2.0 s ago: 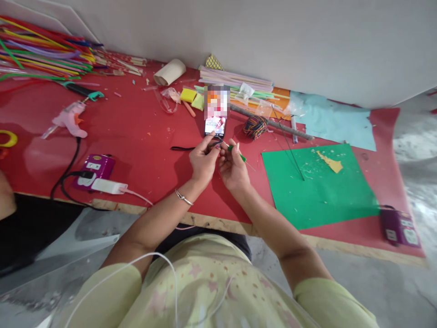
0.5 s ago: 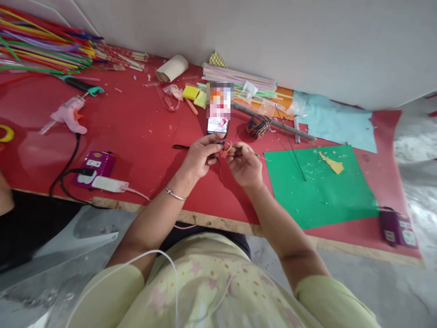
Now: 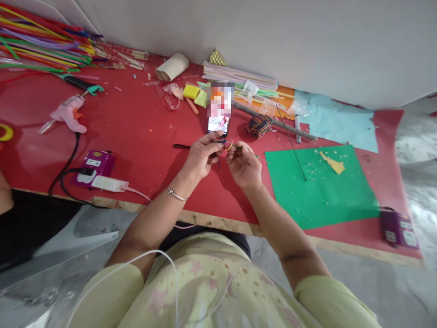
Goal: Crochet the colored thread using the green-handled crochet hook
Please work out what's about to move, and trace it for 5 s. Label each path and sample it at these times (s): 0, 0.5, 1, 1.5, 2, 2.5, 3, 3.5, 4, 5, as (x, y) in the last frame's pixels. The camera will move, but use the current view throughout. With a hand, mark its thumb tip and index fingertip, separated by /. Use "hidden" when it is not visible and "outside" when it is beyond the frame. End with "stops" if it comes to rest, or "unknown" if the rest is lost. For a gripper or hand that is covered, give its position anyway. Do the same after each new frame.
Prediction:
green-handled crochet hook: (250, 152) (250, 152) (237, 149) (238, 150) (241, 151) (244, 152) (241, 160) (247, 155) stops
left hand: (225, 147)/(222, 134) (223, 146)/(221, 134) (226, 145)/(224, 134) (228, 146)/(224, 133) (226, 147)/(223, 129) (220, 146)/(217, 123) (226, 143)/(219, 122) (223, 148)/(224, 133) (223, 147)/(223, 131) (221, 145)/(219, 130)
right hand: (240, 145)/(239, 144) (242, 147)/(239, 146) (242, 147)/(239, 144) (241, 146)/(237, 145) (240, 145)/(237, 145) (237, 143)/(231, 141) (231, 152)/(229, 142) (237, 151)/(233, 147) (238, 152)/(237, 147) (236, 153)/(235, 150)

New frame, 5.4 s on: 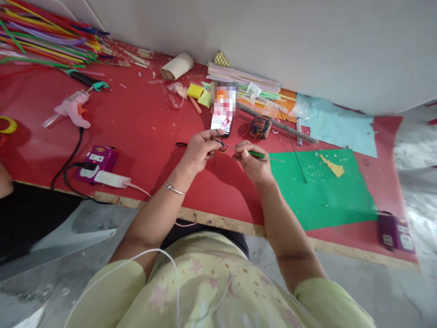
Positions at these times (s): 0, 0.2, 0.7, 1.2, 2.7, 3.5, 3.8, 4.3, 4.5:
green-handled crochet hook: (256, 154) (254, 150) (247, 149) (246, 151) (227, 136) (232, 135) (226, 134) (234, 128) (254, 116)
multicolored thread crochet piece: (224, 148) (228, 150) (229, 147) (230, 145) (212, 136) (208, 137) (208, 137) (222, 129) (240, 116)
left hand: (223, 146)/(224, 135) (229, 149)/(229, 136) (230, 146)/(228, 129) (230, 146)/(226, 129) (214, 130)/(206, 124) (211, 128)/(206, 124) (208, 128)/(202, 122) (228, 121)/(217, 110) (244, 108)/(234, 94)
right hand: (242, 152)/(238, 153) (249, 145)/(239, 147) (250, 143)/(242, 144) (242, 143)/(232, 141) (223, 124)/(244, 109) (216, 114)/(235, 100) (224, 119)/(233, 102) (242, 120)/(232, 111) (267, 103)/(244, 101)

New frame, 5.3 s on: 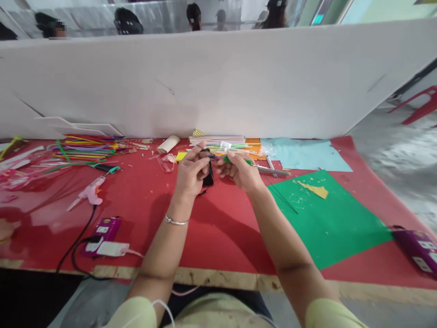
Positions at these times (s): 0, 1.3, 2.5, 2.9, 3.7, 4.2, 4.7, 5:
green-handled crochet hook: (236, 160) (234, 161) (231, 162) (231, 163) (243, 164) stops
multicolored thread crochet piece: (213, 159) (214, 155) (216, 163) (216, 165) (217, 173) (217, 173) (215, 169) (214, 169)
left hand: (212, 158)/(207, 140) (212, 154)/(203, 139) (211, 168)/(211, 154) (212, 169)/(213, 157) (214, 175)/(219, 166) (213, 175)/(218, 166) (214, 172)/(216, 165) (213, 171)/(215, 164)
right hand: (228, 150)/(220, 163) (230, 149)/(221, 159) (230, 147)/(224, 167) (227, 152)/(224, 168) (227, 161)/(224, 169) (226, 162)/(225, 171) (225, 161)/(220, 167) (225, 161)/(220, 167)

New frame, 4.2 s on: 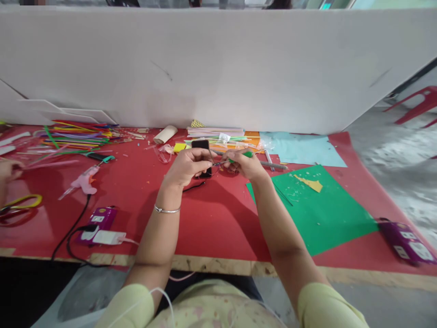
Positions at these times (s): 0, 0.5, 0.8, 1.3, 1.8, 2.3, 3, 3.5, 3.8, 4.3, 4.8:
green-handled crochet hook: (244, 155) (245, 155) (245, 155) (241, 158) (238, 162) (235, 164) (232, 168) (234, 167) (233, 166) (237, 165) (236, 164)
multicolored thread crochet piece: (216, 164) (215, 161) (214, 161) (211, 157) (208, 155) (207, 154) (211, 150) (210, 153) (209, 154) (212, 154) (208, 155)
left hand: (212, 166)/(217, 157) (213, 163)/(216, 156) (213, 162)/(214, 155) (210, 157)/(209, 152) (207, 154)/(205, 149) (204, 153)/(202, 143) (213, 148)/(206, 139) (210, 154)/(209, 145) (207, 156)/(207, 145) (210, 156)/(208, 143) (206, 158)/(206, 146)
right hand: (226, 154)/(224, 163) (225, 152)/(220, 159) (225, 152)/(219, 159) (223, 150)/(214, 155) (221, 151)/(213, 163) (219, 152)/(212, 164) (220, 154)/(213, 158) (219, 160)/(212, 161) (217, 164)/(210, 161) (220, 159)/(212, 160) (219, 165)/(210, 157)

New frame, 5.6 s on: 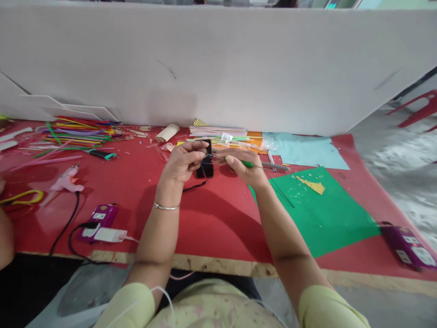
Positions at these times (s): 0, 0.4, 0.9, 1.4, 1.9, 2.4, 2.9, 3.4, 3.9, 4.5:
multicolored thread crochet piece: (210, 156) (214, 154) (220, 150) (216, 153) (216, 153) (215, 154) (214, 156) stops
left hand: (207, 156)/(208, 146) (213, 154)/(212, 143) (217, 149)/(212, 137) (213, 156)/(216, 144) (213, 155)/(215, 143) (213, 155)/(213, 145) (212, 159)/(214, 148) stops
right hand: (226, 159)/(217, 159) (230, 150)/(215, 155) (235, 151)/(222, 150) (236, 154)/(220, 153) (236, 154)/(221, 152) (232, 159)/(220, 152) (231, 160)/(220, 157) (239, 155)/(223, 158) (222, 162)/(221, 158) (226, 159)/(221, 158)

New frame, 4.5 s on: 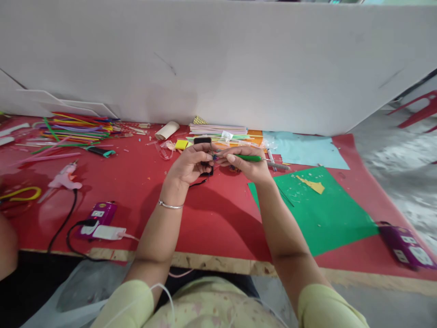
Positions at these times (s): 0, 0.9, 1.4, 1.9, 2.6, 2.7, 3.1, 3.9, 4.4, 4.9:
green-handled crochet hook: (248, 159) (245, 159) (241, 157) (239, 159) (245, 155) (246, 155) (245, 157) (244, 164) (248, 157) (244, 153)
multicolored thread crochet piece: (215, 158) (212, 154) (217, 151) (220, 150) (216, 150) (218, 151) (215, 153) (214, 153) (214, 154) (218, 152)
left hand: (212, 158)/(216, 148) (210, 156)/(213, 146) (218, 151)/(214, 139) (219, 150)/(215, 138) (216, 152)/(217, 140) (218, 153)/(217, 140) (213, 154)/(214, 144) (213, 154)/(213, 144) (212, 156)/(214, 147) (218, 155)/(217, 145)
right hand: (226, 158)/(221, 156) (226, 159)/(222, 157) (226, 153)/(221, 149) (225, 151)/(216, 146) (229, 155)/(223, 150) (229, 155)/(224, 150) (225, 158)/(224, 151) (221, 163)/(220, 156) (226, 157)/(224, 155) (229, 148)/(224, 148)

